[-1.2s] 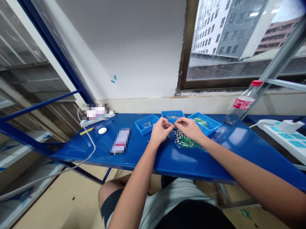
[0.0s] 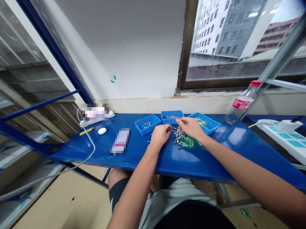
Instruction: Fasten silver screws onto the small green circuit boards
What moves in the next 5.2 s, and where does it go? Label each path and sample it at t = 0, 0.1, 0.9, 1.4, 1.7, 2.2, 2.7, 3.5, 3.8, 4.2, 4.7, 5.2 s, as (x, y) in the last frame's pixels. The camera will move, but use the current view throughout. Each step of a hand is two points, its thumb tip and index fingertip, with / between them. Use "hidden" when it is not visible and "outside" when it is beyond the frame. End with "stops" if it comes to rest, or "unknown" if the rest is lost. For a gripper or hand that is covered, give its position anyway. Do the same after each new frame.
left hand: (170, 131)/(173, 130) (170, 130)/(173, 129) (173, 123)/(173, 120) (173, 126)/(172, 118) (174, 126)/(173, 118) (173, 123)/(171, 117) (172, 133)/(174, 128) (171, 126)/(171, 120) (174, 125)/(173, 121) (172, 127)/(175, 125) (170, 124)/(171, 119) (175, 126)/(175, 123)
right hand: (177, 121)/(178, 126) (177, 122)/(178, 126) (177, 126)/(174, 123) (175, 127)/(173, 125) (175, 124)/(174, 125) (174, 126)/(173, 126) (176, 116)/(176, 121) (175, 127)/(174, 125) (175, 125)/(175, 122) (175, 125)/(174, 123) (176, 129)/(170, 121) (176, 128)/(174, 126)

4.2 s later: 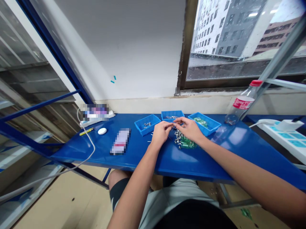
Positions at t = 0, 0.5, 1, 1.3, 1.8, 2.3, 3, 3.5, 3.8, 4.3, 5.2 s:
left hand: (172, 127)/(175, 125) (171, 124)/(171, 119) (175, 126)/(175, 123) (172, 127)/(170, 116) (172, 123)/(170, 116) (174, 124)/(174, 123) (170, 126)/(174, 121) (172, 125)/(173, 122) (172, 126)/(168, 118) (172, 129)/(171, 120) (173, 123)/(174, 123)

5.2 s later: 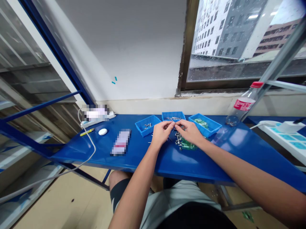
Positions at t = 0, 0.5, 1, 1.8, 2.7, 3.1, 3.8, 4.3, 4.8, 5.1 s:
left hand: (174, 124)/(175, 124) (173, 128)/(176, 127) (174, 125)/(172, 123) (175, 125)/(168, 121) (172, 126)/(174, 126) (177, 134)/(179, 129) (176, 134)/(180, 133) (172, 128)/(175, 125) (174, 125)/(174, 122) (174, 126)/(174, 121)
right hand: (175, 126)/(174, 128) (175, 126)/(173, 124) (175, 126)/(174, 125) (177, 124)/(176, 125) (176, 122)/(174, 125) (176, 119)/(176, 125) (177, 122)/(178, 128) (177, 123)/(176, 124) (176, 127)/(175, 124) (178, 128)/(174, 125)

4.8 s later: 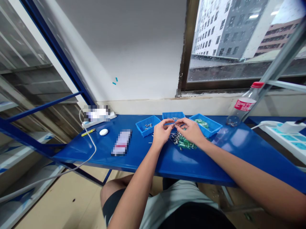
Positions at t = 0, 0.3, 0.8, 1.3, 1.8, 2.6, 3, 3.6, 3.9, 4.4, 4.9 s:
left hand: (174, 126)/(174, 122) (175, 126)/(175, 121) (174, 128)/(175, 126) (175, 126)/(176, 126) (174, 128)/(176, 126) (164, 123)/(167, 120) (154, 123)/(157, 121) (165, 126)/(170, 125) stops
right hand: (177, 127)/(175, 125) (178, 128)/(175, 125) (176, 127)/(175, 126) (177, 128)/(175, 126) (176, 127)/(175, 125) (176, 126)/(174, 125) (172, 136)/(171, 133) (171, 140)/(172, 138) (172, 137)/(172, 138) stops

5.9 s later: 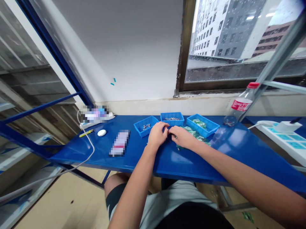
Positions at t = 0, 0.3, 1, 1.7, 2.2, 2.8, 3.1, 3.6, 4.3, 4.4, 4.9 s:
left hand: (166, 128)/(170, 127) (166, 128)/(170, 127) (172, 131)/(175, 129) (170, 130)/(173, 126) (170, 127)/(170, 121) (173, 127)/(174, 128) (171, 129)/(172, 127) (171, 128)/(171, 127) (171, 130)/(172, 127) (170, 129)/(172, 126) (173, 128)/(173, 128)
right hand: (173, 136)/(169, 137) (173, 135)/(168, 136) (172, 126)/(173, 124) (172, 127)/(172, 125) (173, 128)/(172, 125) stops

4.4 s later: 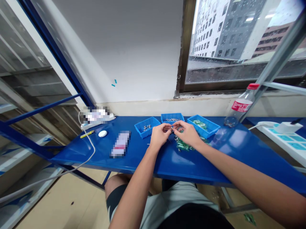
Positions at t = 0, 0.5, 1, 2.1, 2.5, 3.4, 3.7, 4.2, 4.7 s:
left hand: (171, 130)/(172, 127) (173, 128)/(174, 129) (170, 130)/(172, 127) (171, 128)/(172, 125) (172, 129)/(172, 124) (159, 125)/(164, 123) (164, 127)/(168, 125) (167, 125)/(169, 123) (169, 128)/(172, 126)
right hand: (175, 130)/(173, 127) (175, 130)/(172, 128) (174, 130)/(173, 127) (175, 130)/(173, 125) (174, 130)/(173, 124) (169, 140)/(166, 138) (172, 137)/(169, 139) (176, 130)/(171, 127) (172, 131)/(171, 130)

